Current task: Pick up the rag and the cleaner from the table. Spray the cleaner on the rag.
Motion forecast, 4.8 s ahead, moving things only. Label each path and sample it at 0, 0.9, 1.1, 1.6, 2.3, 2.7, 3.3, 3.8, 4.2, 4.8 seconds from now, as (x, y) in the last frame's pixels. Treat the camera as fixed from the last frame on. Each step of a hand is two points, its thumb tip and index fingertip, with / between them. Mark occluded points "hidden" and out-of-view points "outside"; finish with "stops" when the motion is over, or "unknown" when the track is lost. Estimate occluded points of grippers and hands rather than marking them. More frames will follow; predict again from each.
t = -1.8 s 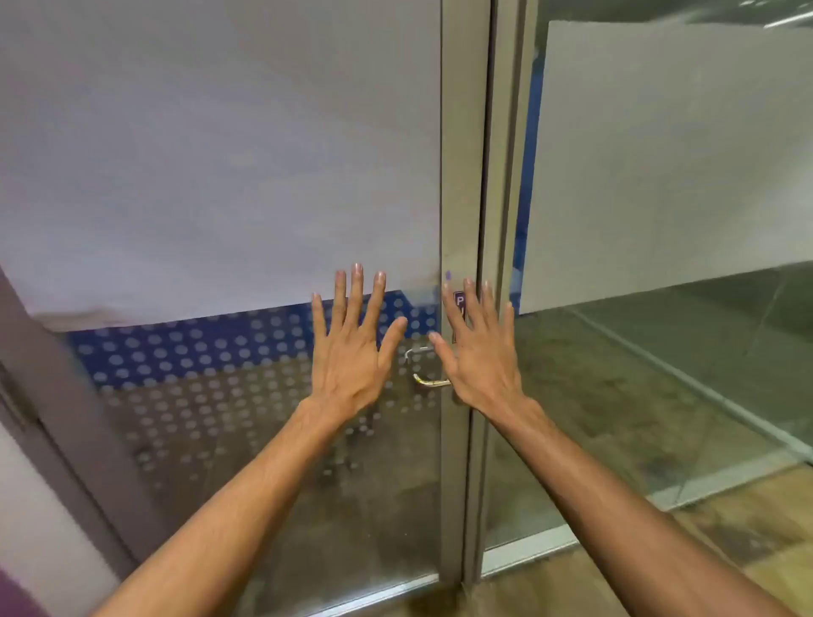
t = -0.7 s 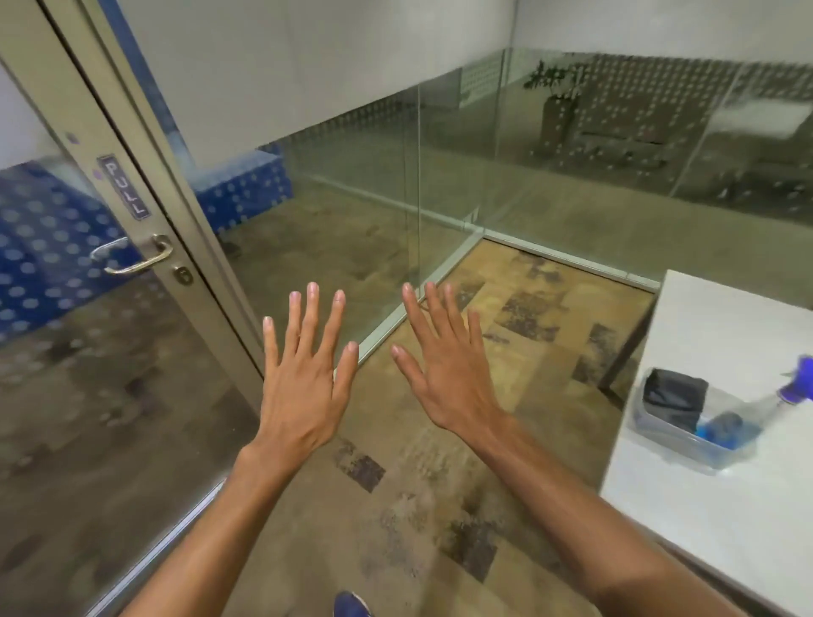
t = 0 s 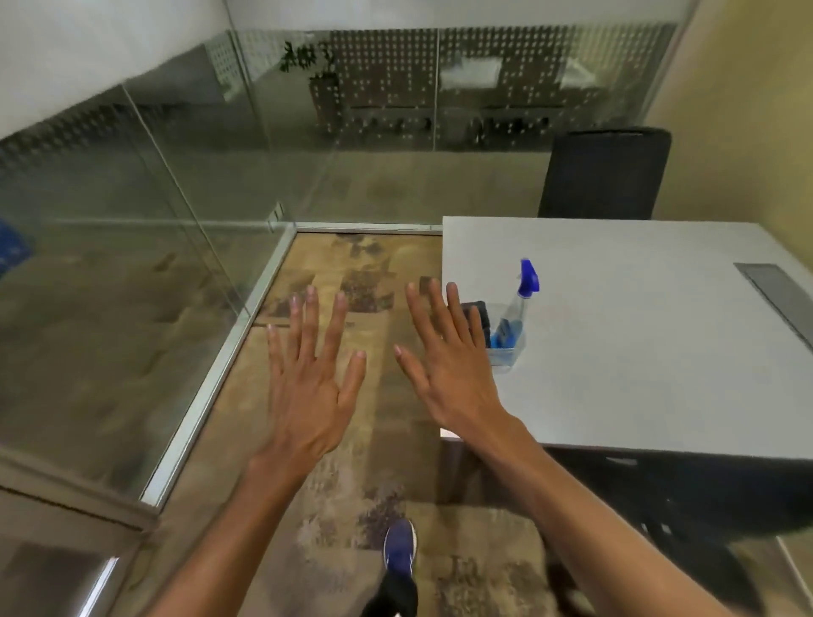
gray cleaning rag with black trim: (476, 322) (476, 322) (476, 322) (471, 322) (470, 324) (469, 299) (468, 248) (465, 272) (457, 274) (457, 273)
spray bottle with blue trigger head: (514, 314) (514, 314) (514, 314) (514, 314) (514, 314) (514, 314) (514, 314) (514, 314) (514, 314) (525, 293)
left hand: (356, 351)/(335, 295) (454, 310)/(438, 272) (458, 311)/(441, 280) (461, 312)/(460, 298) (457, 308)/(459, 305) (455, 281)/(459, 273) (457, 224)/(463, 239) (464, 276)/(466, 268) (457, 272)/(456, 267) (457, 271)/(459, 267)
right hand: (398, 342)/(416, 287) (482, 304)/(495, 295) (486, 310)/(491, 316) (480, 325)/(486, 335) (486, 328)/(489, 330) (476, 312)/(482, 313) (488, 259)/(485, 255) (491, 279)/(496, 273) (513, 301)/(540, 289) (523, 254)/(527, 249)

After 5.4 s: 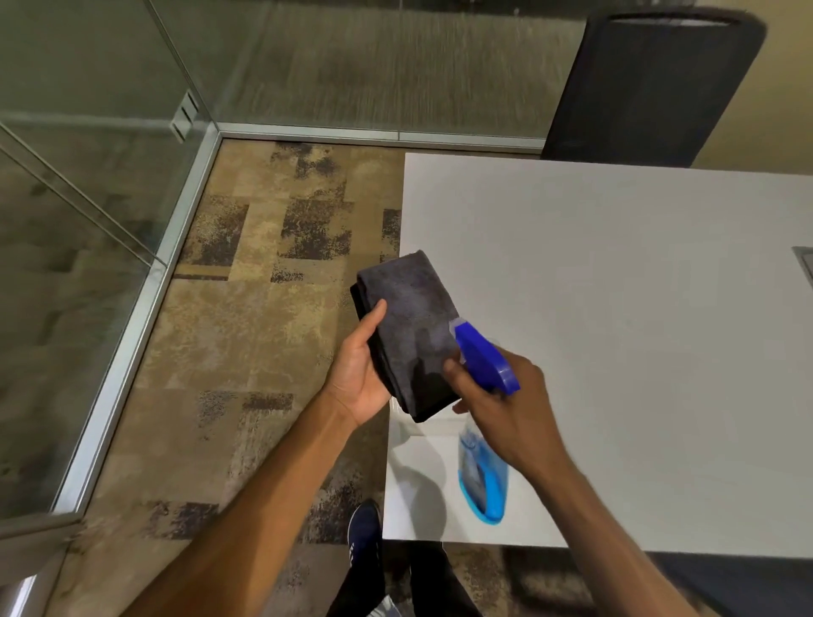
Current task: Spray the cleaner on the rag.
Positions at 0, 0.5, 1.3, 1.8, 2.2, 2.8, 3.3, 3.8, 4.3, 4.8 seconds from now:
gray cleaning rag with black trim: (412, 333) (415, 338) (438, 342) (431, 332) (399, 336) (376, 352) (389, 354) (407, 356) (406, 390) (186, 529)
spray bottle with blue trigger head: (484, 426) (491, 458) (517, 507) (563, 463) (548, 368) (493, 366) (497, 369) stops
left hand: (389, 303)/(421, 301) (389, 305)/(420, 303) (403, 305)/(439, 304) (393, 296)/(429, 296) (360, 299)/(394, 297) (332, 317)/(369, 312) (347, 318)/(382, 314) (367, 319)/(402, 314) (356, 342)/(395, 335) (74, 512)/(126, 455)
right hand: (450, 362)/(464, 371) (458, 383)/(465, 391) (476, 427)/(479, 438) (552, 388)/(550, 379) (551, 317)/(551, 295) (489, 333)/(498, 319) (481, 351)/(513, 315) (493, 381)/(546, 325) (496, 401)/(490, 348) (214, 554)/(195, 475)

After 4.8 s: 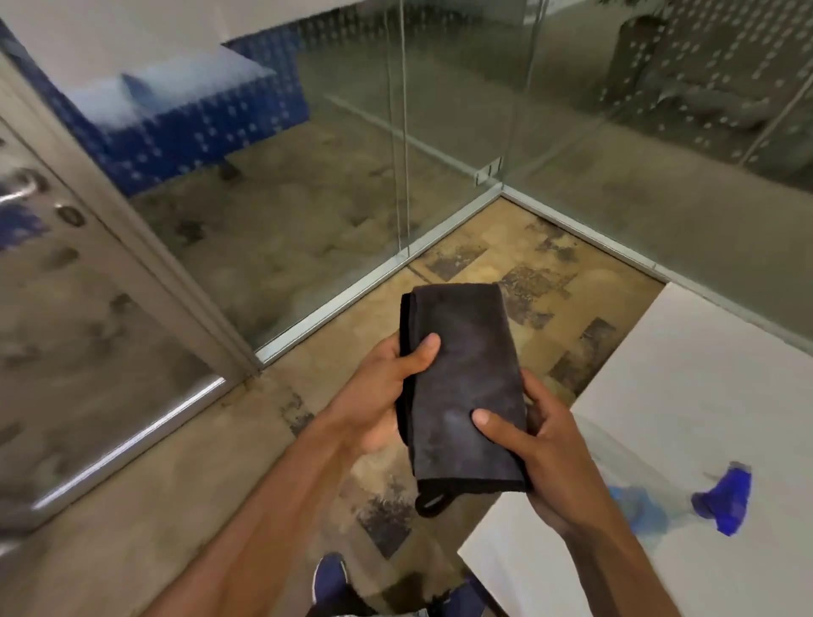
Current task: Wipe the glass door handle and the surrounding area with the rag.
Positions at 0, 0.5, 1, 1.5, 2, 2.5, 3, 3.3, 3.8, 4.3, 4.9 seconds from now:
gray cleaning rag with black trim: (464, 388) (147, 368) outside outside outside outside outside outside outside outside outside
left hand: (439, 336)/(457, 331) (108, 310)/(143, 304) outside outside outside outside outside outside outside outside outside
right hand: (473, 411)/(481, 366) (141, 389)/(155, 339) outside outside outside outside outside outside outside outside outside

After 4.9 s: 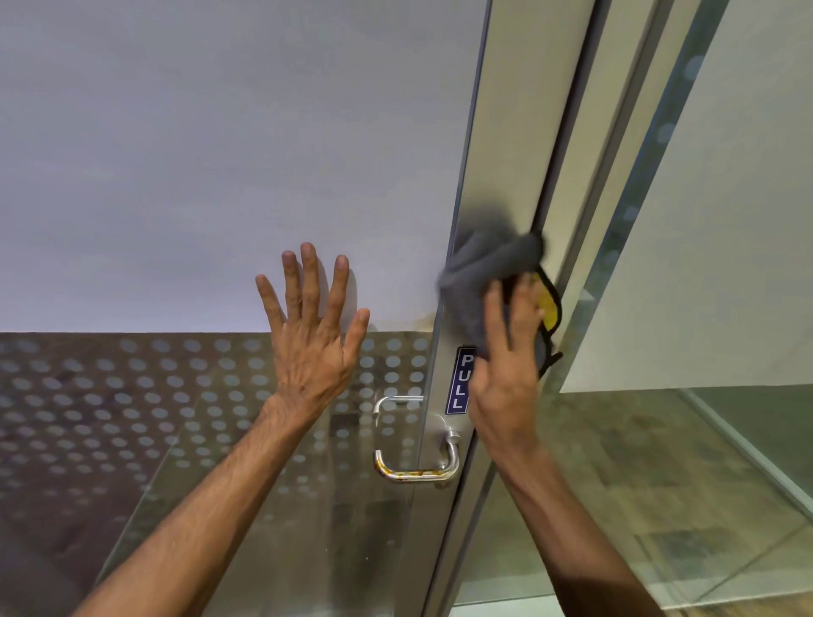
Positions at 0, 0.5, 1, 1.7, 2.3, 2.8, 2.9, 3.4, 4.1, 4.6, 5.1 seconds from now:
gray cleaning rag with black trim: (495, 290) (461, 376) (459, 428) (542, 408) (492, 344) (480, 401) (477, 407) (494, 518) (485, 318) (471, 404) (496, 456)
left hand: (361, 305)/(333, 253) (360, 305)/(332, 255) (361, 306)/(332, 256) (360, 304)/(330, 255) (363, 308)/(334, 258) (359, 309)/(329, 261) (359, 308)/(329, 260) (359, 311)/(328, 262) (355, 311)/(325, 261) (355, 311)/(325, 262) (353, 316)/(321, 266)
right hand: (493, 347)/(504, 286) (467, 412)/(437, 365) (489, 460)/(440, 413) (555, 389)/(571, 367) (479, 371)/(471, 314) (469, 444)/(453, 373) (466, 454)/(451, 385) (506, 497)/(491, 423) (476, 346)/(469, 295) (465, 438)/(443, 382) (494, 472)/(476, 424)

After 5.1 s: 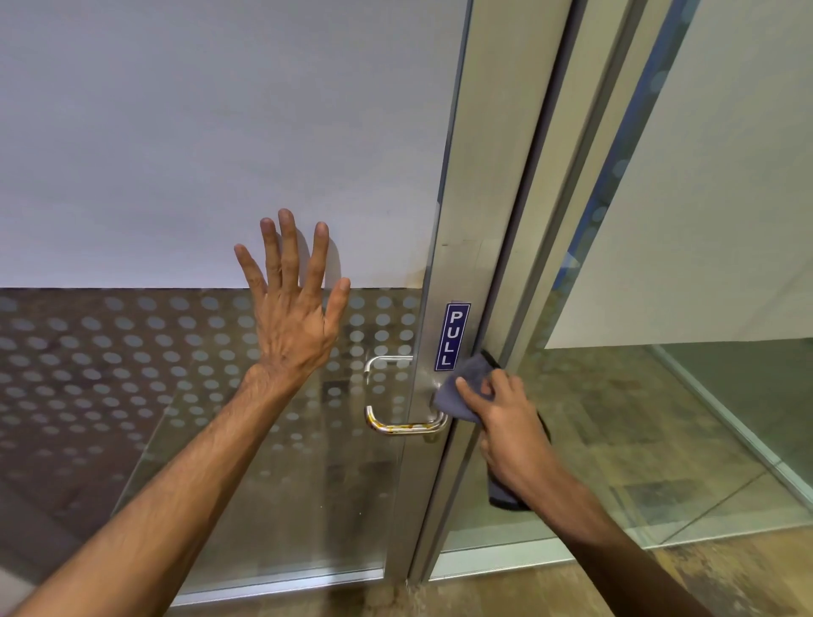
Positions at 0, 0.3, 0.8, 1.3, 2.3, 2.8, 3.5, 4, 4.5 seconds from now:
gray cleaning rag with black trim: (483, 407) (519, 454) (476, 446) (441, 421) (414, 417) (410, 416) (386, 420) (368, 431) (429, 481)
right hand: (481, 422)/(464, 378) (531, 428)/(526, 417) (482, 446)/(480, 428) (464, 400)/(443, 398) (423, 410)/(412, 401) (412, 408)/(408, 406) (384, 404)/(386, 419) (370, 415)/(370, 427) (422, 478)/(422, 470)

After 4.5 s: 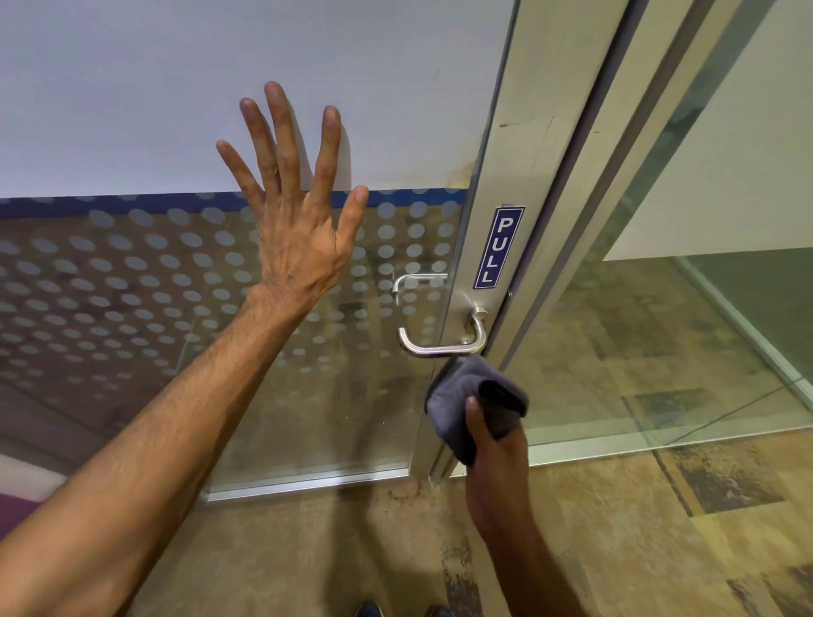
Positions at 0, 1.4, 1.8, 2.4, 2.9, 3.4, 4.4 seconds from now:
gray cleaning rag with black trim: (474, 405) (426, 340) (438, 346) (483, 349) (533, 382) (469, 348) (417, 345)
right hand: (467, 402)/(464, 393) (420, 353)/(408, 325) (444, 380)/(410, 353) (488, 371)/(463, 355) (529, 392)/(537, 352) (487, 319)/(463, 322) (438, 329)/(430, 338)

